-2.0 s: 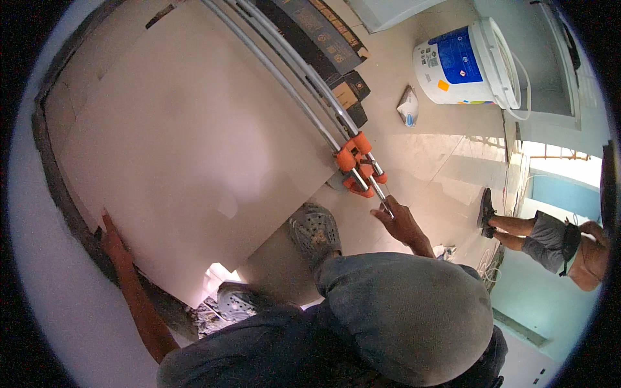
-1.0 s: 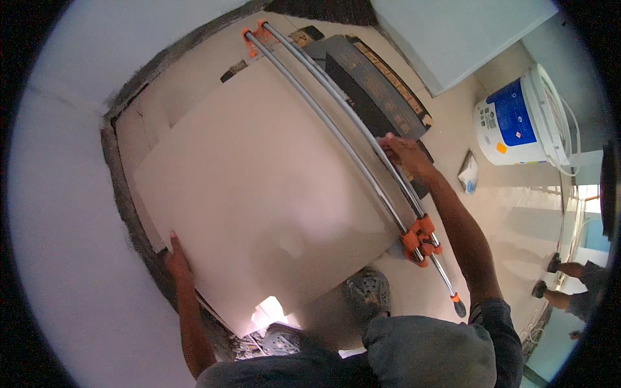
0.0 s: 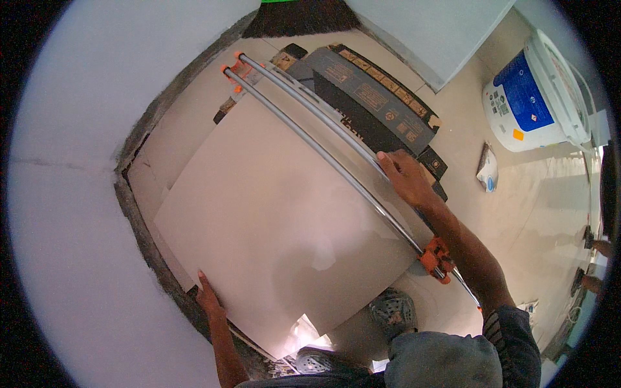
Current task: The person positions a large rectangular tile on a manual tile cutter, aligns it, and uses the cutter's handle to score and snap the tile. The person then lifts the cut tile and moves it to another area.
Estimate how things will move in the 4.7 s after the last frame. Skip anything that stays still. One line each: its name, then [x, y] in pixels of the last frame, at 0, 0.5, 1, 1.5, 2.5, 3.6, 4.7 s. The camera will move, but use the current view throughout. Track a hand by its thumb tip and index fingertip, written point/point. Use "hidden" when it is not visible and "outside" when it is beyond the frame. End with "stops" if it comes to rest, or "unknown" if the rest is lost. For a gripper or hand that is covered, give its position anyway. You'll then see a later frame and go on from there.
large beige tile: [283, 218] [285, 219] [278, 227] [282, 234] [286, 213] [285, 205] [280, 211]
manual tile cutter with steel rails and orange carriage: [364, 179] [362, 181] [359, 179] [386, 166] [361, 177] stops
left hand: [201, 273]/[206, 281] [200, 274]/[207, 280] [201, 275]/[211, 285] [205, 270]/[210, 275] [389, 292]/[367, 260] [199, 277]/[185, 286] [202, 271]/[190, 282]
right hand: [380, 156]/[384, 162] [373, 165]/[379, 159] [364, 174]/[372, 156] [369, 163]/[380, 149] [439, 236]/[428, 214] [333, 118]/[331, 105] [334, 124]/[328, 109]

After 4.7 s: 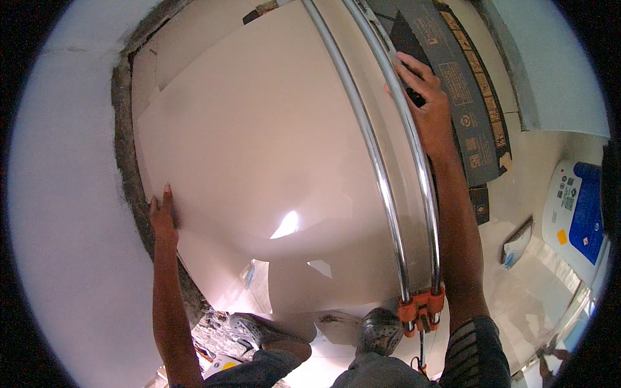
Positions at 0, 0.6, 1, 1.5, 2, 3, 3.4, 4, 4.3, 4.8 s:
large beige tile: [277, 160] [287, 183] [285, 183] [285, 183] [281, 188] [282, 174] [286, 171] [286, 173] [282, 172] [279, 170]
left hand: [169, 191]/[156, 195] [362, 303]/[372, 275] [362, 296]/[370, 275] [363, 297]/[369, 279] [345, 287]/[347, 267] [176, 215]/[174, 211] [170, 215]/[177, 211] stops
right hand: [395, 88]/[397, 66] [415, 122]/[413, 97] [430, 285]/[435, 255] [431, 277]/[437, 253] [431, 277]/[435, 255] [429, 278]/[442, 244] [430, 277]/[441, 245] [400, 64]/[401, 59] [395, 62]/[395, 58] [382, 61]/[387, 56]

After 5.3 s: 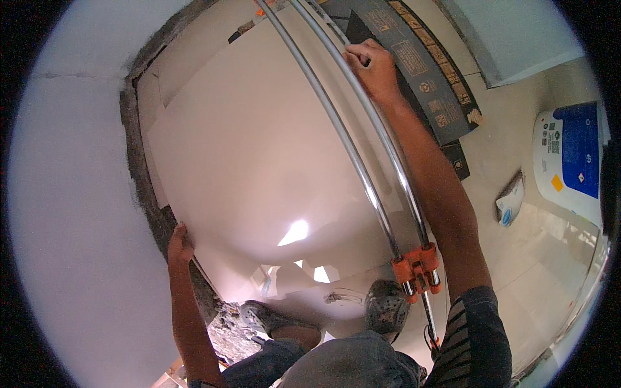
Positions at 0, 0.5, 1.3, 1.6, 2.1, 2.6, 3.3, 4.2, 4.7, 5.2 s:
large beige tile: [274, 163] [273, 161] [270, 163] [275, 156] [275, 188] [318, 195] [317, 191] [279, 157] stops
manual tile cutter with steel rails and orange carriage: [369, 144] [369, 144] [369, 144] [369, 144] [369, 144] [400, 209] [373, 147] stops
left hand: [181, 223]/[185, 218] [177, 219]/[183, 216] [172, 202]/[171, 206] [290, 220]/[270, 194] [378, 267]/[385, 232] [372, 269]/[386, 248] [368, 266]/[383, 246] [366, 261]/[386, 240] [251, 209]/[229, 191] [179, 204]/[190, 213]
right hand: [346, 55]/[347, 50] [346, 56]/[348, 51] [344, 54]/[346, 51] [342, 48]/[344, 45] [464, 235]/[462, 228] [422, 316]/[416, 324] [442, 314]/[437, 309] [433, 247]/[436, 224] [431, 223]/[432, 207] [431, 218]/[432, 210]

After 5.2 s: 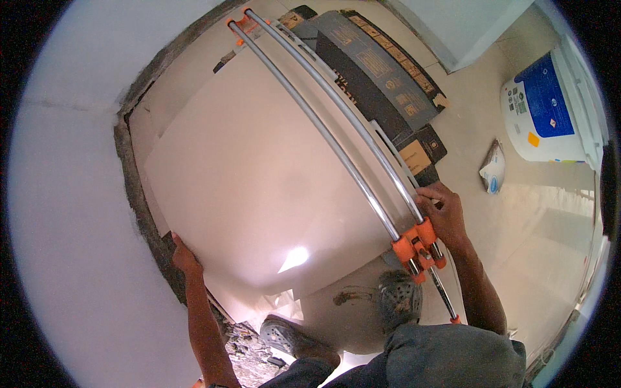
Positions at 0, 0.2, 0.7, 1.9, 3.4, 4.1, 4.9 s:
large beige tile: [272, 167] [271, 165] [274, 169] [272, 174] [271, 175] [272, 174] [279, 257]
manual tile cutter with steel rails and orange carriage: [354, 144] [354, 144] [354, 144] [354, 144] [354, 144] [355, 141] [396, 242]
left hand: [178, 231]/[189, 241] [175, 234]/[188, 242] [176, 233]/[188, 243] [170, 236]/[183, 248] [274, 217]/[253, 197] [373, 263]/[368, 214] [378, 254]/[373, 211]
right hand: [420, 199]/[420, 193] [421, 199]/[419, 194] [423, 201]/[420, 196] [420, 227]/[423, 204] [442, 228]/[445, 215] [446, 308]/[442, 309] [458, 315]/[465, 293]

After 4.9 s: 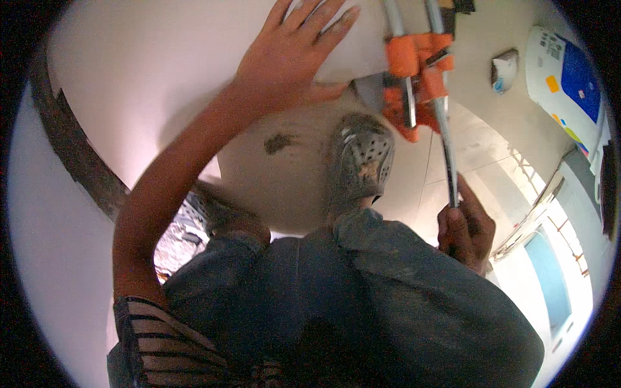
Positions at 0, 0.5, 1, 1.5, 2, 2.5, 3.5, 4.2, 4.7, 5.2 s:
large beige tile: [184, 63] [209, 51] [212, 45] [198, 65] [208, 43] [221, 36] [213, 11] outside outside outside
manual tile cutter with steel rails and orange carriage: [417, 44] [416, 48] [412, 46] [417, 45] [415, 63] [415, 86] [396, 36] outside stops
left hand: [346, 78]/[362, 8] [366, 99]/[380, 76] [373, 101]/[374, 81] [381, 102]/[382, 82] [372, 100]/[377, 77] [379, 112]/[377, 93] [376, 126]/[371, 114] [68, 94]/[60, 103] [74, 79]/[70, 86] [73, 73]/[70, 80]
right hand: [455, 210]/[454, 180] [448, 202]/[452, 171] [442, 194]/[443, 163] [444, 187]/[445, 162] [441, 188]/[437, 159] [441, 190]/[436, 158] [427, 197]/[427, 166] [425, 54]/[427, 27] [398, 81]/[412, 21] [402, 78]/[414, 22]

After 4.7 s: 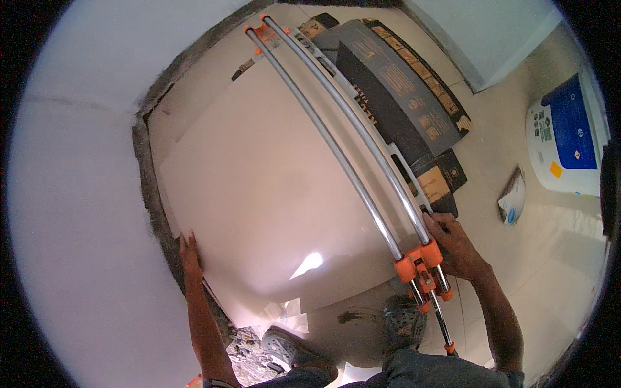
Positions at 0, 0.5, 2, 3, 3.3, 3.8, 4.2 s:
large beige tile: [281, 184] [281, 183] [289, 191] [285, 192] [285, 193] [289, 194] [284, 204]
right hand: [427, 264]/[427, 218] [429, 261]/[428, 218] [429, 256]/[432, 220] [430, 257]/[433, 223] [430, 257]/[432, 225] [442, 249]/[439, 234] [442, 245]/[437, 232]

